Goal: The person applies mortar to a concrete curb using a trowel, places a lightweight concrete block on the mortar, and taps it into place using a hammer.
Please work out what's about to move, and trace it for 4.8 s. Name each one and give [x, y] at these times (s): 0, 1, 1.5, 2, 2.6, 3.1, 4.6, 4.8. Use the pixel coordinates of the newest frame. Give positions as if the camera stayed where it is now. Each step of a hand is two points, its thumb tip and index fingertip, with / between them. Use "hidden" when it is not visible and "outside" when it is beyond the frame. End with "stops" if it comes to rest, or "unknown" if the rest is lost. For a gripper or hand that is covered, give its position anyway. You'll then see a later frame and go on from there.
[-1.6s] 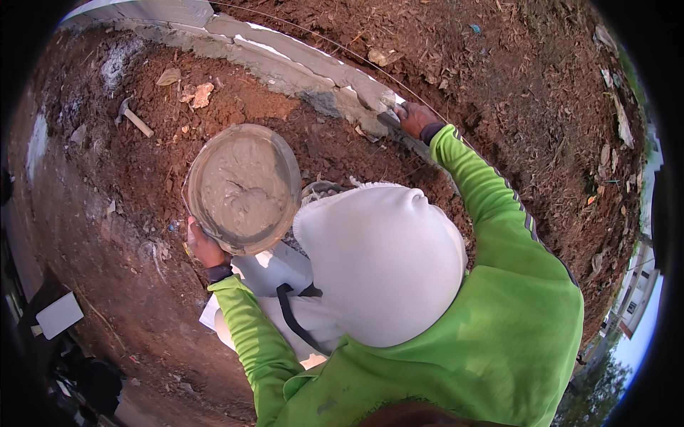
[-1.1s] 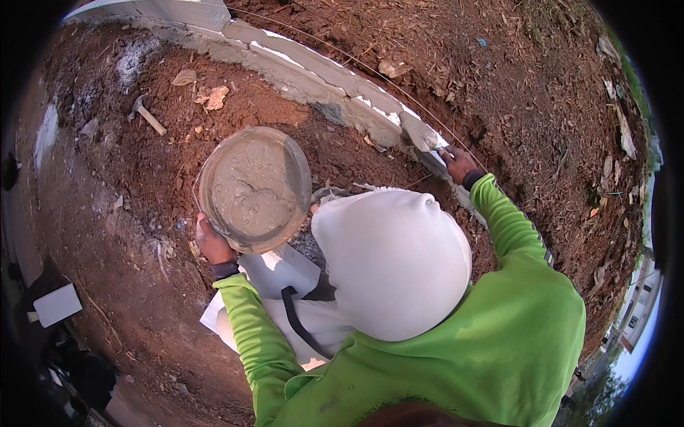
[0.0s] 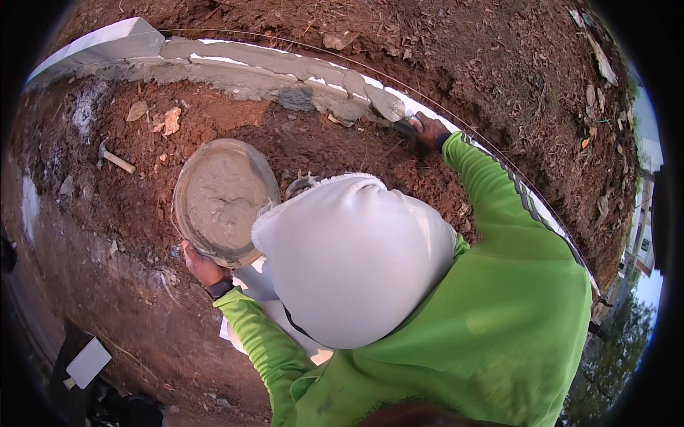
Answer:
wooden-handled trowel: [395, 110] [250, 160] [246, 144] [217, 142] [251, 119] [207, 133] [106, 345] [128, 349]
white lightweight concrete block: [252, 284] [252, 284] [229, 326] [237, 333] [233, 379] [178, 413] outside outside
left hand: [185, 243]/[192, 233] [186, 258]/[197, 253] [255, 279]/[234, 267] [273, 269]/[252, 239] [295, 335]/[263, 309] [186, 426]/outside [189, 384]/[177, 401] [190, 388]/[178, 405]
right hand: [410, 120]/[413, 115] [308, 161]/[302, 139] [288, 150]/[282, 133] [256, 149]/[259, 137] [280, 130]/[281, 126] [243, 138]/[251, 133] [132, 333]/[113, 323] [143, 329]/[124, 329]

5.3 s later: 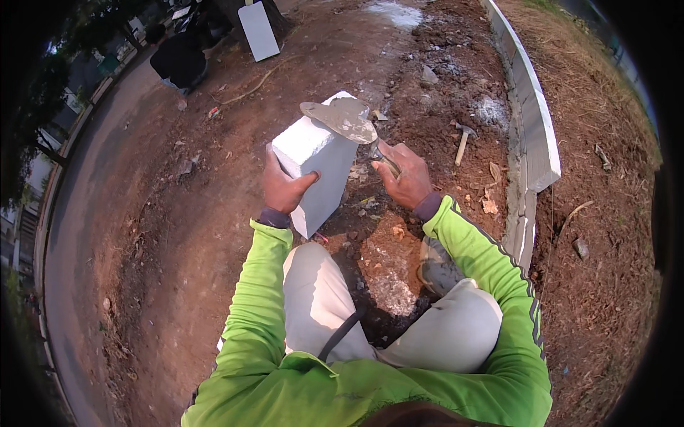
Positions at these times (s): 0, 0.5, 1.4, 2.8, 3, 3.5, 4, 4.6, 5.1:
wooden-handled trowel: [356, 128] [481, 240] [445, 194] [358, 125] [370, 155] [354, 129] [371, 114] [371, 173] [471, 276]
white lightweight concrete block: [318, 165] [323, 159] [328, 152] [328, 169] [329, 164] [329, 164] [320, 165] [313, 155] [320, 169]
left hand: [316, 171]/[284, 141] [312, 166]/[285, 138] [322, 163]/[291, 132] [328, 168]/[299, 135] [328, 168]/[298, 135] [324, 169]/[295, 135] [317, 170]/[287, 139] [310, 163]/[277, 132] [309, 192]/[265, 158]
right hand: [384, 167]/[385, 146] [492, 261]/[499, 249] [467, 231]/[456, 222] [380, 168]/[382, 147] [385, 190]/[388, 171] [381, 139]/[371, 166] [379, 161]/[378, 149] [391, 201]/[397, 184] [481, 281]/[490, 274]

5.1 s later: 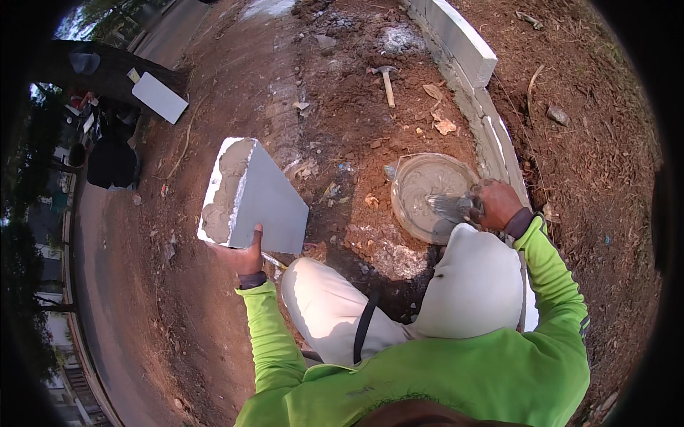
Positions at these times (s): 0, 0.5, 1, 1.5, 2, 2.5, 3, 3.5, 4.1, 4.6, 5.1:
white lightweight concrete block: [256, 197] [253, 149] [416, 31] [611, 151] [553, 148] [524, 132] [522, 130] [532, 141] [535, 145] [529, 138] [524, 137]
left hand: [259, 223]/[207, 219] [173, 140]/[156, 115] unknown
right hand: [468, 208]/[474, 196] [427, 214]/[420, 158] [537, 111]/[499, 20] [628, 123]/[631, 115] [554, 144]/[562, 139] [523, 131]/[535, 127] [518, 130]/[531, 124] [519, 127]/[526, 118] [521, 125]/[527, 118] [517, 129]/[532, 123] [524, 130]/[524, 117]

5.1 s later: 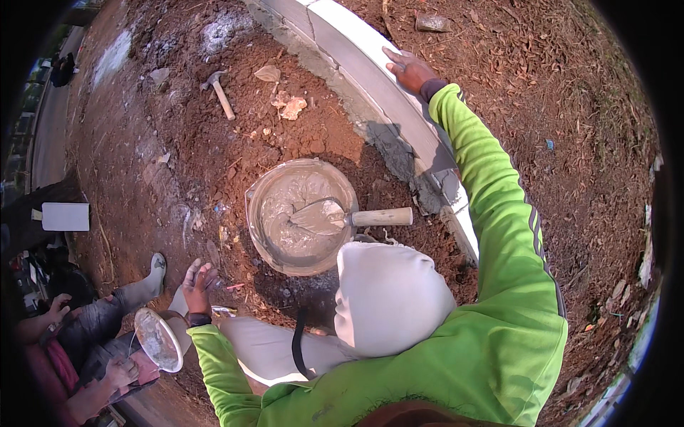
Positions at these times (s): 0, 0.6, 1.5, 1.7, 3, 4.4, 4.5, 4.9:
white lightweight concrete block: [379, 85] [331, 67] [331, 67] [331, 67] [395, 93] [390, 85] [401, 83] [382, 74]
wooden-handled claw hammer: [221, 95] [221, 95] [281, 67] [300, 60] [505, 158] [474, 164] [478, 152] [380, 16]
left hand: [202, 269]/[199, 261] [223, 294]/[217, 283] [223, 323]/[214, 309] [212, 291]/[205, 275] [414, 92]/[372, 81] [413, 94]/[367, 77] [427, 96]/[376, 77] [415, 96]/[361, 74]
right hand: [387, 65]/[383, 48] [269, 105]/[268, 94] [248, 62]/[254, 62] [294, 72]/[297, 72] [497, 196]/[494, 189] [480, 196]/[478, 194] [484, 186]/[482, 181] [401, 40]/[399, 21]

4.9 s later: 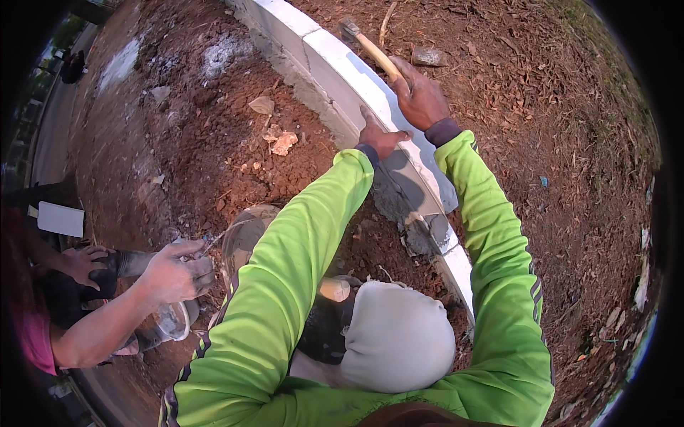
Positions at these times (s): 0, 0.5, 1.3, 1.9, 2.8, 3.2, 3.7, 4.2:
white lightweight concrete block: [374, 112] [362, 103] [388, 130] stops
wooden-handled claw hammer: [373, 52] [347, 53] [450, 270] [455, 252] [425, 247] [438, 250] stops
left hand: [407, 136]/[354, 111] [407, 134]/[355, 107] [396, 130]/[348, 102] [393, 129]/[347, 104] [392, 129]/[346, 104] [389, 126]/[348, 101] [391, 130]/[345, 101] [402, 133]/[353, 107]
right hand: [394, 78]/[392, 57] [366, 69]/[366, 60] [430, 274]/[430, 278] [430, 251]/[434, 252] [403, 254]/[406, 259] [410, 248]/[412, 254] [416, 257]/[415, 260] [412, 252]/[412, 255]

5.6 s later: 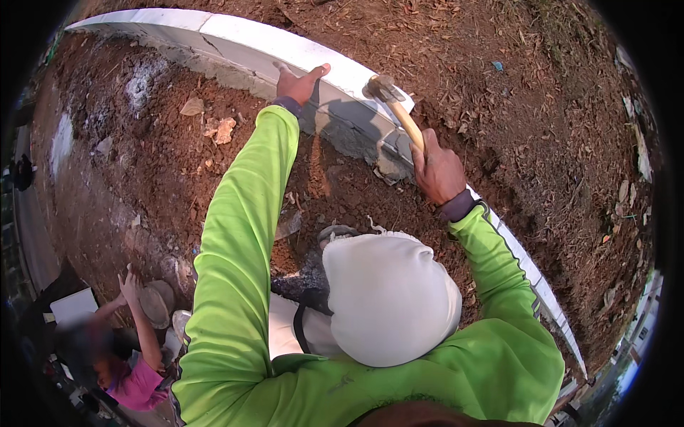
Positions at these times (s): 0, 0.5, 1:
white lightweight concrete block: [310, 69] [311, 77] [291, 62]
wooden-handled claw hammer: [403, 115] [411, 121] [313, 15]
right hand: [416, 151]/[426, 143] [420, 152]/[431, 141] [331, 44]/[336, 37]

